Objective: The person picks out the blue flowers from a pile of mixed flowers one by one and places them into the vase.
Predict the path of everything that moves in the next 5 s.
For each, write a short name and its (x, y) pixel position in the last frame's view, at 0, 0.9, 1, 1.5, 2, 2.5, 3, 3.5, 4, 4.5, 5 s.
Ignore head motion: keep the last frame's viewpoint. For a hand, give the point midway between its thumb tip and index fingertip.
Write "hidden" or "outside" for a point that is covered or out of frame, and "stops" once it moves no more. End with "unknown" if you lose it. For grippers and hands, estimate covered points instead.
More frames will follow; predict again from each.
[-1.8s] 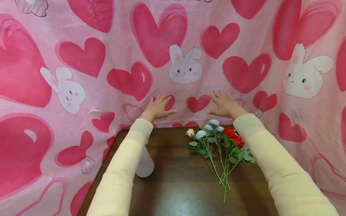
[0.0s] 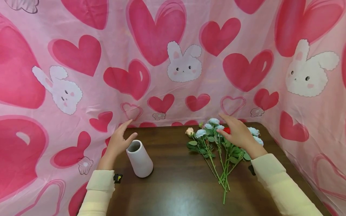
light blue flower stem with bud: (206, 145) (206, 145) (206, 145) (206, 145) (206, 145) (206, 145) (206, 145) (205, 140) (204, 139) (203, 131) (202, 123)
left hand: (133, 128) (128, 149) (129, 150) (132, 151) stops
right hand: (219, 124) (217, 145) (216, 147) (214, 160) (214, 165) (216, 170) (214, 168) (213, 163) (213, 162) (211, 156) (209, 150)

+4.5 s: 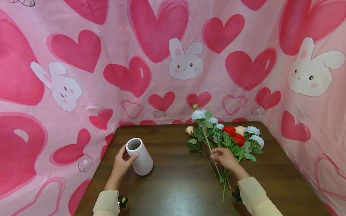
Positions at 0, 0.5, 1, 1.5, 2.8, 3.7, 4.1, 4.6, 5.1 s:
light blue flower stem with bud: (204, 130) (203, 122) (202, 115) (199, 111) (183, 111) (177, 112) (175, 110) (164, 109) (145, 102)
left hand: (132, 150) (132, 150) (132, 150) (125, 142) (182, 134) (183, 134) (180, 134) (170, 130) (154, 124)
right hand: (212, 155) (210, 149) (206, 142) (203, 140) (187, 141) (181, 143) (180, 142) (178, 143) (172, 147)

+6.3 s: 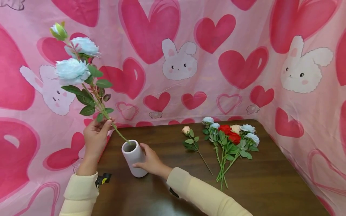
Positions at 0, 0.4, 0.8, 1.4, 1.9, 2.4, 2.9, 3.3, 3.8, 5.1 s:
light blue flower stem with bud: (94, 97) (92, 101) (98, 106) (105, 114) (107, 120) (112, 122) stops
left hand: (109, 120) (108, 123) (111, 128) (118, 135) (120, 138) (123, 142) (123, 143) (123, 143) (123, 143) (130, 149)

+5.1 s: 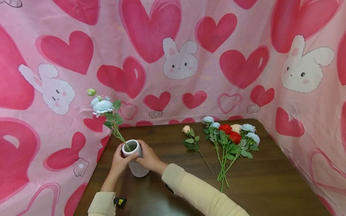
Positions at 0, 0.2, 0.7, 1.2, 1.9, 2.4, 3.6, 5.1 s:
right hand: (132, 151) (132, 151) (140, 150) (166, 142) (219, 142) (235, 155) (230, 173) (231, 171)

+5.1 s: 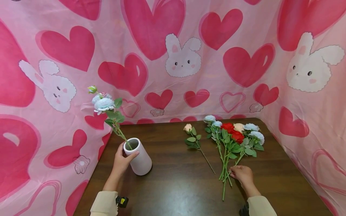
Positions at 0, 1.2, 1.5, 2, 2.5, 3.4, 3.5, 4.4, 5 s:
light blue flower stem with bud: (246, 148) (249, 139) (250, 133) (250, 118) (238, 106) (222, 98) (219, 97) (194, 97) (186, 98)
left hand: (131, 147) (131, 147) (131, 147) (131, 147) (131, 147) (123, 143) (126, 141) (176, 127) (187, 127)
right hand: (233, 171) (238, 166) (240, 162) (238, 150) (225, 141) (210, 136) (209, 136) (190, 138) (184, 139)

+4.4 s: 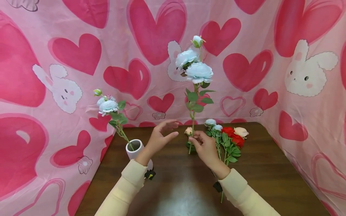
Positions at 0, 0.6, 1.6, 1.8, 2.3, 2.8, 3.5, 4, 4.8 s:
light blue flower stem with bud: (194, 99) (186, 100) (183, 103) (182, 103) (179, 103) (166, 101) (147, 103) (124, 102) (103, 105)
left hand: (176, 128) (187, 128) (185, 129) (184, 129) (181, 129) (170, 127) (152, 126) (135, 121) (119, 123)
right hand: (190, 139) (184, 140) (181, 143) (180, 143) (177, 145) (167, 151) (145, 158) (140, 157) (136, 152)

